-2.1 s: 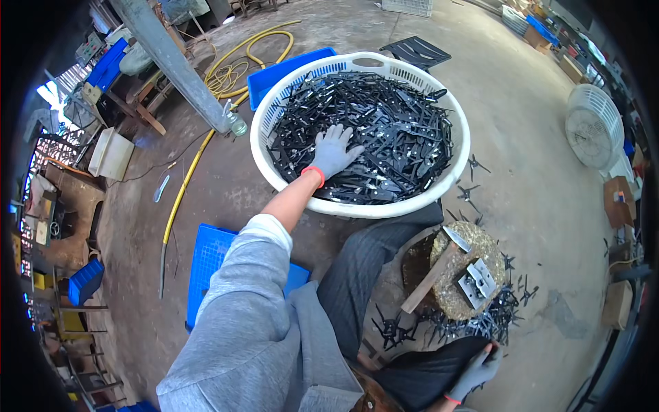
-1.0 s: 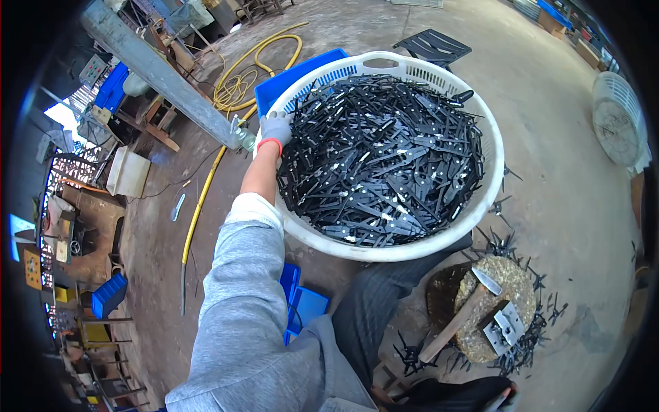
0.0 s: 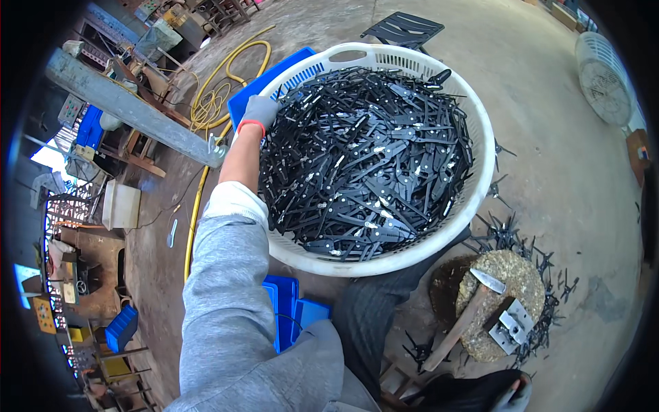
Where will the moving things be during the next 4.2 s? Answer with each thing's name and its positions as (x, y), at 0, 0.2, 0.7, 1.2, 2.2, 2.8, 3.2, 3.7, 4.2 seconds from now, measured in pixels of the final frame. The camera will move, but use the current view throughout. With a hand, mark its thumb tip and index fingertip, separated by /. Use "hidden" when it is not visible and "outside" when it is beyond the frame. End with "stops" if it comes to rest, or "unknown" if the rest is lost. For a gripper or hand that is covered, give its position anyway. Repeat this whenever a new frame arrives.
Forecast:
black metal wire stripper: (280, 101) (271, 97) (409, 322) outside outside outside outside outside (368, 307)
left hand: (269, 110)/(267, 111) (253, 93)/(254, 95) (380, 339)/(380, 327) outside/(436, 411) outside/(412, 406) outside outside outside (367, 313)/(376, 310)
right hand: (520, 379)/(524, 374) (518, 379)/(524, 374) (455, 398)/(465, 374) outside/(456, 404) outside outside outside outside outside

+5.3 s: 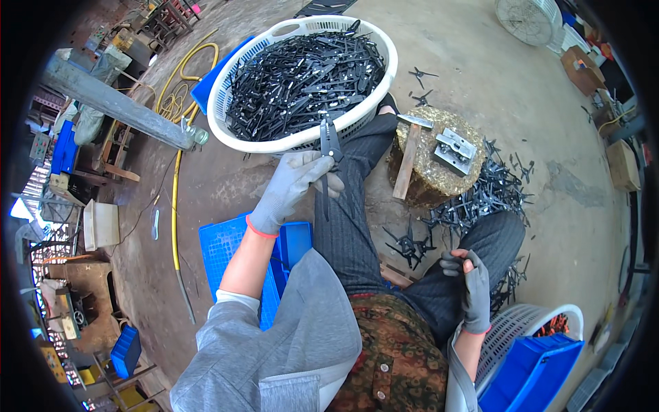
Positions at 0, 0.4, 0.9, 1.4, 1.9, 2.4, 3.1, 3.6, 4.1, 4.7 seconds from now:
black metal wire stripper: (331, 150) (337, 166) (294, 135) hidden hidden hidden hidden hidden hidden hidden
left hand: (331, 158)/(335, 169) (336, 176)/(349, 178) (285, 132)/(300, 136) (252, 131)/(261, 130) (230, 180)/(211, 184) (211, 170)/(232, 160) (323, 169)/(305, 164) (331, 165)/(314, 161) (331, 126)/(318, 117) (247, 188)/(256, 187)
right hand: (469, 258)/(454, 253) (465, 258)/(451, 252) (469, 259)/(455, 253) (504, 267)/(490, 257) (534, 273)/(523, 262) (534, 261)/(519, 251) (533, 268)/(520, 257) (535, 270)/(521, 261) (534, 268)/(519, 258) (560, 259)/(549, 252)

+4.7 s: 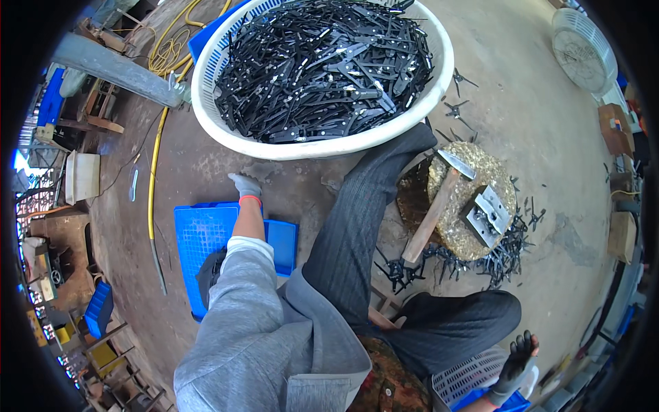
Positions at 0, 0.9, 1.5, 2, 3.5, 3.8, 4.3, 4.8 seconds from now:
black metal wire stripper: hidden hidden hidden hidden (542, 333) (483, 328) (454, 328) (451, 339)
left hand: (231, 169)/(242, 167) (270, 145)/(276, 137) (233, 193)/(254, 188) (426, 286)/(452, 272) (442, 311)/(442, 290) (435, 334)/(439, 313) (414, 334)/(399, 343) (424, 353)/(412, 365)
right hand: (538, 349)/(532, 336) (548, 343)/(542, 326) (512, 352)/(508, 340) (468, 339)/(464, 334) (523, 355)/(511, 353) (477, 356)/(459, 354) (458, 353)/(438, 330) (446, 346)/(432, 328)

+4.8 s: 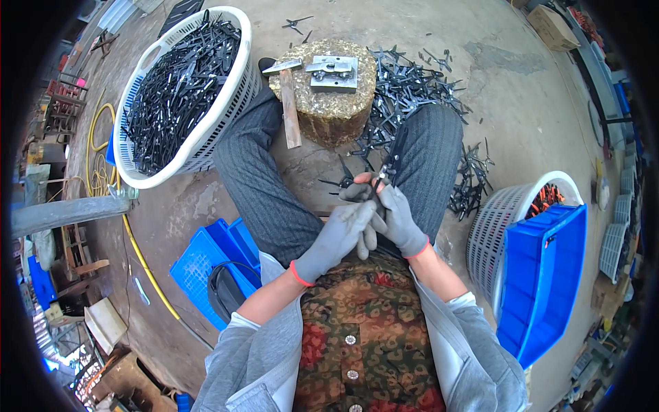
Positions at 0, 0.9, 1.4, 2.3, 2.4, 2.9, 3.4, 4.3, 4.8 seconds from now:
black metal wire stripper: (384, 175) (363, 172) (353, 173) (337, 185) (339, 185) (337, 183) (182, 125) hidden hidden
left hand: (368, 205)/(378, 229) (354, 193)/(357, 178) (350, 191)/(353, 190) (328, 195)/(336, 191) (328, 192)/(334, 187) (328, 186)/(337, 182) (170, 127)/(181, 126) (234, 131)/(237, 124) (276, 126)/(278, 124)
right hand: (382, 183)/(355, 179) (371, 182)/(354, 193) (351, 196)/(350, 201) (339, 211)/(342, 227) (341, 208)/(340, 223) (340, 210)/(338, 221) (409, 157)/(401, 155) (401, 143)/(403, 141) (408, 170)/(411, 172)

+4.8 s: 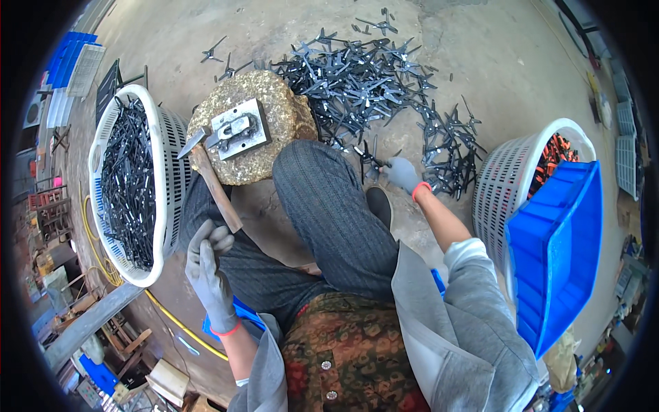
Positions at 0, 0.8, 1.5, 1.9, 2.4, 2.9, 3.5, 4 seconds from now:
black metal wire stripper: (368, 159) (270, 220) (290, 264) (296, 244) (299, 241) (292, 262) (281, 275) (278, 273)
left hand: (200, 241)/(207, 223) (276, 248)/(278, 234) (264, 269)/(289, 263) (273, 276)/(294, 288) (286, 285)/(300, 285) (280, 284)/(295, 262) (277, 287)/(293, 272) (246, 273)/(265, 262)
right hand: (384, 167)/(387, 167) (307, 264)/(309, 251) (302, 267)/(325, 282) (307, 253)/(300, 259) (304, 253)/(290, 260) (295, 276)/(305, 290) (285, 299)/(295, 303) (284, 295)/(289, 296)

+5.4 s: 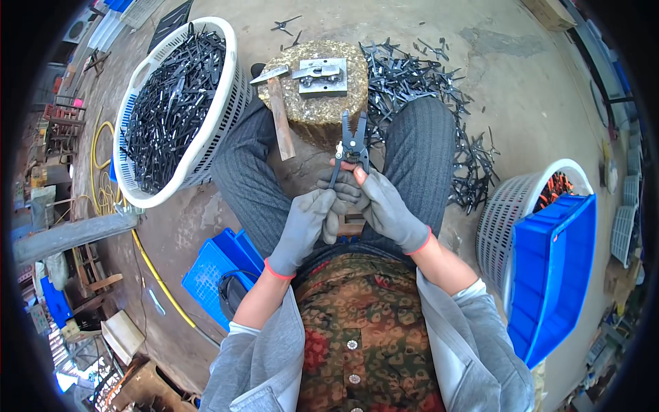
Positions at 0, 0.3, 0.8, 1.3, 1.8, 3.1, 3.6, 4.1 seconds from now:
black metal wire stripper: (353, 150) (341, 149) (351, 10) (352, 68) (336, 120) (169, 164) hidden hidden
black metal wire stripper: hidden hidden hidden hidden hidden (407, 168) (415, 170) (463, 144)
left hand: (330, 191)/(339, 212) (346, 197)/(355, 212) (327, 193)/(337, 186) (326, 194)/(337, 190) (302, 168)/(318, 162) (167, 162)/(168, 154) (210, 156)/(219, 151) (395, 178)/(396, 160)
right hand: (363, 165)/(334, 167) (340, 161)/(328, 169) (354, 36)/(358, 44) (358, 78)/(369, 80) (342, 136)/(344, 154) (425, 173)/(423, 167) (424, 177)/(425, 176) (448, 155)/(449, 153)

